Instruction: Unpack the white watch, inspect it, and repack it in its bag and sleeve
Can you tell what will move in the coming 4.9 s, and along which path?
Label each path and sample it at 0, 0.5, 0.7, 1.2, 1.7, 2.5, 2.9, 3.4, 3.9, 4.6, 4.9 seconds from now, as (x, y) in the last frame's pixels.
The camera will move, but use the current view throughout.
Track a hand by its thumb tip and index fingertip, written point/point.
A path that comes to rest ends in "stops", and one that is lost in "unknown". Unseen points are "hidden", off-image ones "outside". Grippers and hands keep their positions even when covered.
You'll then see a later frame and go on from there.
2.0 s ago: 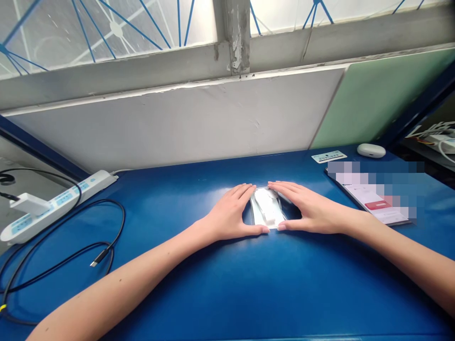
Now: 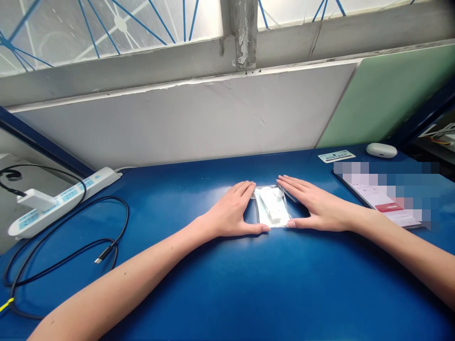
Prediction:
white wristwatch: (271, 206) (267, 200) (269, 198) (269, 200) (269, 200) (267, 199) (267, 199) (266, 199) (267, 199) stops
clear plastic bag with white sleeve: (272, 207) (269, 202) (271, 201) (269, 203) (269, 203) (269, 202) (268, 202) (268, 202) (268, 201) (269, 200) (270, 197)
left hand: (270, 233)/(260, 185) (256, 208)/(259, 187) (262, 210)/(259, 189) (265, 221)/(261, 189) (263, 219)/(257, 192) (255, 222)/(255, 191) (255, 221)/(254, 189) (255, 221)/(253, 190) (255, 221)/(255, 189) (255, 221)/(256, 192) (257, 210)/(256, 193)
right hand: (289, 224)/(277, 181) (291, 192)/(288, 195) (290, 197)/(294, 207) (289, 213)/(278, 187) (289, 216)/(279, 189) (294, 215)/(280, 185) (295, 217)/(280, 185) (295, 217)/(280, 183) (295, 217)/(279, 184) (295, 216)/(279, 185) (291, 217)/(278, 185)

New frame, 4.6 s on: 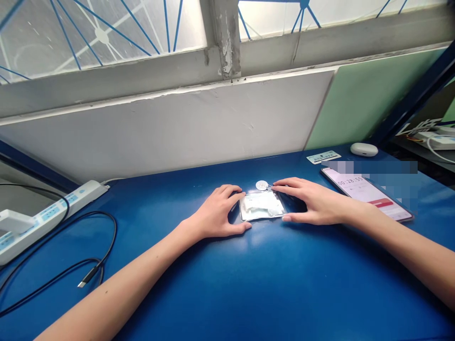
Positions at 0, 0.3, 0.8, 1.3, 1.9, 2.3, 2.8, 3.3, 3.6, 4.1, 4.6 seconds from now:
left hand: (249, 228)/(249, 198) (250, 217)/(248, 198) (248, 215)/(247, 184) (250, 223)/(247, 195) (253, 228)/(249, 197) (253, 228)/(249, 199) (254, 228)/(248, 197) (253, 227)/(249, 197) (253, 228)/(248, 197) (252, 226)/(250, 200) (252, 224)/(249, 199)
right hand: (288, 220)/(271, 189) (284, 221)/(270, 190) (278, 198)/(276, 201) (278, 198)/(270, 189) (279, 219)/(269, 189) (280, 219)/(270, 188) (280, 219)/(270, 188) (280, 218)/(269, 188) (274, 214)/(269, 188) (276, 204)/(267, 191) (276, 203)/(268, 189)

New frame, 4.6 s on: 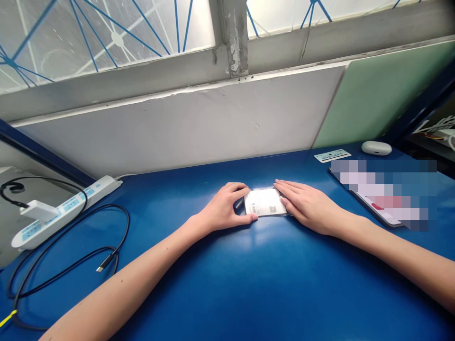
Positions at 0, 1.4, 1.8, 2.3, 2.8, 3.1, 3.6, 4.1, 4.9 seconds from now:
left hand: (257, 220)/(255, 196) (255, 219)/(255, 197) (255, 222)/(254, 200) (267, 224)/(256, 197) (264, 220)/(259, 201) (263, 219)/(258, 202) (264, 220)/(258, 202) (262, 218)/(255, 199) (258, 218)/(254, 202)
right hand: (282, 200)/(274, 187) (291, 193)/(277, 186) (288, 201)/(280, 200) (285, 199)/(280, 198) (286, 209)/(279, 204) (282, 210)/(278, 206) (283, 205)/(277, 204) (285, 203)/(280, 200) (294, 204)/(289, 198)

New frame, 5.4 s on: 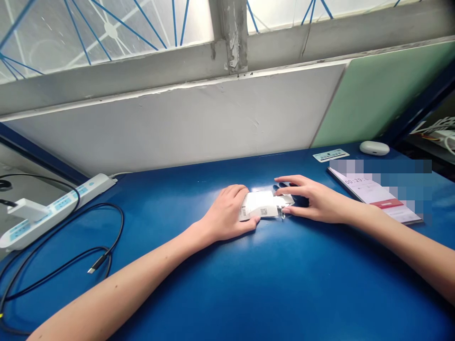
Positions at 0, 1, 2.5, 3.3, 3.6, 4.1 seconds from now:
white wristwatch: (284, 200) (291, 193) (269, 200) (258, 184) (260, 189) (261, 188)
left hand: (257, 218)/(253, 200) (259, 218)/(255, 198) (263, 205)/(266, 201) (269, 180)/(279, 204) (272, 194)/(280, 210) (275, 199)/(289, 214)
right hand: (286, 212)/(275, 197) (294, 202)/(288, 191) (280, 204)/(265, 198) (254, 162)/(248, 175) (246, 165)/(234, 170) (253, 164)/(235, 170)

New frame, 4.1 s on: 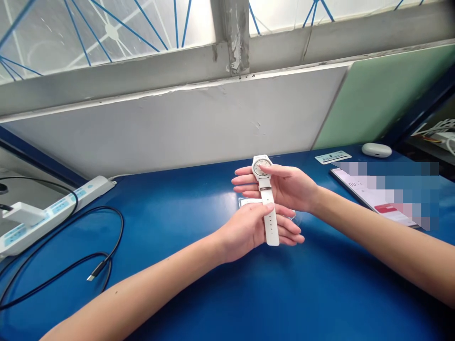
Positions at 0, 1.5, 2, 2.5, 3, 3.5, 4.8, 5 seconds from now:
white wristwatch: (266, 190) (266, 189) (262, 188) (264, 188) (264, 191) (264, 194) (275, 193) (279, 170)
left hand: (281, 202)/(295, 218) (276, 198)/(293, 214) (271, 196)/(287, 211) (271, 195)/(285, 210) (280, 201)/(290, 212) (283, 212)/(291, 213) (276, 202)/(297, 214) (252, 180)/(289, 195)
right hand: (257, 166)/(239, 173) (261, 159)/(241, 170) (260, 156)/(240, 169) (263, 158)/(242, 164) (259, 154)/(250, 169) (260, 162)/(240, 172) (269, 149)/(248, 159) (286, 128)/(271, 136)

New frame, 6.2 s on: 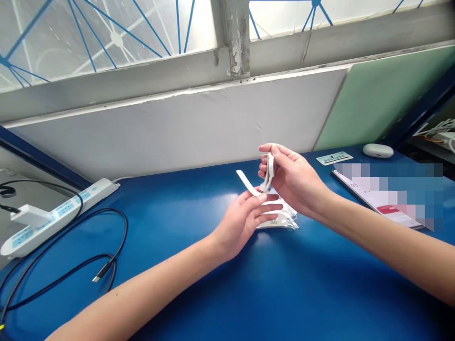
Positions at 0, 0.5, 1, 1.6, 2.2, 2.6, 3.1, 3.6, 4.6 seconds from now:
white wristwatch: (265, 180) (265, 193) (263, 192) (265, 191) (269, 193) (264, 191) (258, 181) (282, 207) (299, 200)
left hand: (270, 194)/(276, 191) (284, 204)/(283, 218) (285, 207)/(286, 219) (282, 203)/(287, 217) (283, 204)/(295, 219) (279, 200)/(289, 217) (258, 194)/(261, 202) (271, 215)/(275, 211) (274, 227)/(262, 206)
right hand: (270, 146)/(262, 151) (251, 170)/(245, 178) (252, 187)/(243, 176) (261, 154)/(237, 168) (270, 145)/(239, 163) (272, 144)/(244, 161) (281, 163)/(263, 160) (291, 216)/(280, 202) (312, 207)/(304, 198)

